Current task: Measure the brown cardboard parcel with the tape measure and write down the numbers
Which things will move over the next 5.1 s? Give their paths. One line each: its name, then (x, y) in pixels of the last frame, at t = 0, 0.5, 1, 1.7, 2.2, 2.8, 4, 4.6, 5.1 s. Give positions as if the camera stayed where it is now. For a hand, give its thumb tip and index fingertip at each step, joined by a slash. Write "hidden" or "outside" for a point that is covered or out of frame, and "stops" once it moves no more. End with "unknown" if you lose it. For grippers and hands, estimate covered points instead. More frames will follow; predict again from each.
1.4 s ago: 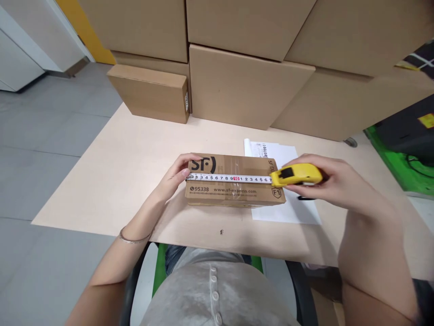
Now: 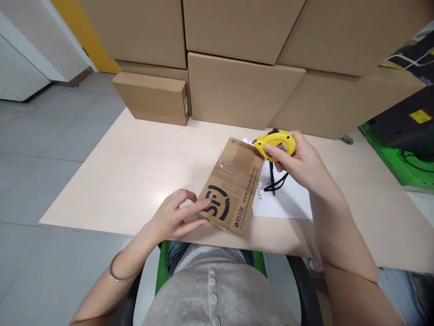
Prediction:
yellow tape measure: (277, 145) (257, 140) (228, 145) (277, 149) (277, 151) (230, 146) (290, 173) (237, 188) (236, 188)
left hand: (205, 220)/(213, 200) (200, 147)/(217, 141) (205, 144)/(221, 145) (217, 161)/(229, 148) (217, 160)/(227, 142) (217, 159)/(214, 128) (202, 169)/(211, 163) (203, 171)/(205, 157) (201, 171)/(199, 154)
right hand: (260, 147)/(268, 142) (242, 151)/(249, 139) (221, 155)/(220, 143) (266, 159)/(268, 148) (265, 162)/(268, 151) (222, 156)/(227, 147) (283, 166)/(284, 176) (234, 177)/(240, 176) (267, 180)/(281, 191)

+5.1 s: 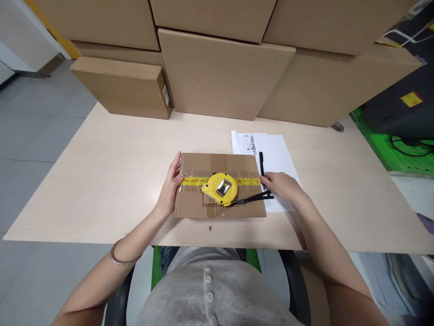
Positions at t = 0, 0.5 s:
black pen: (262, 167) (292, 170)
right hand: (256, 175)/(270, 186) (259, 173)/(268, 175)

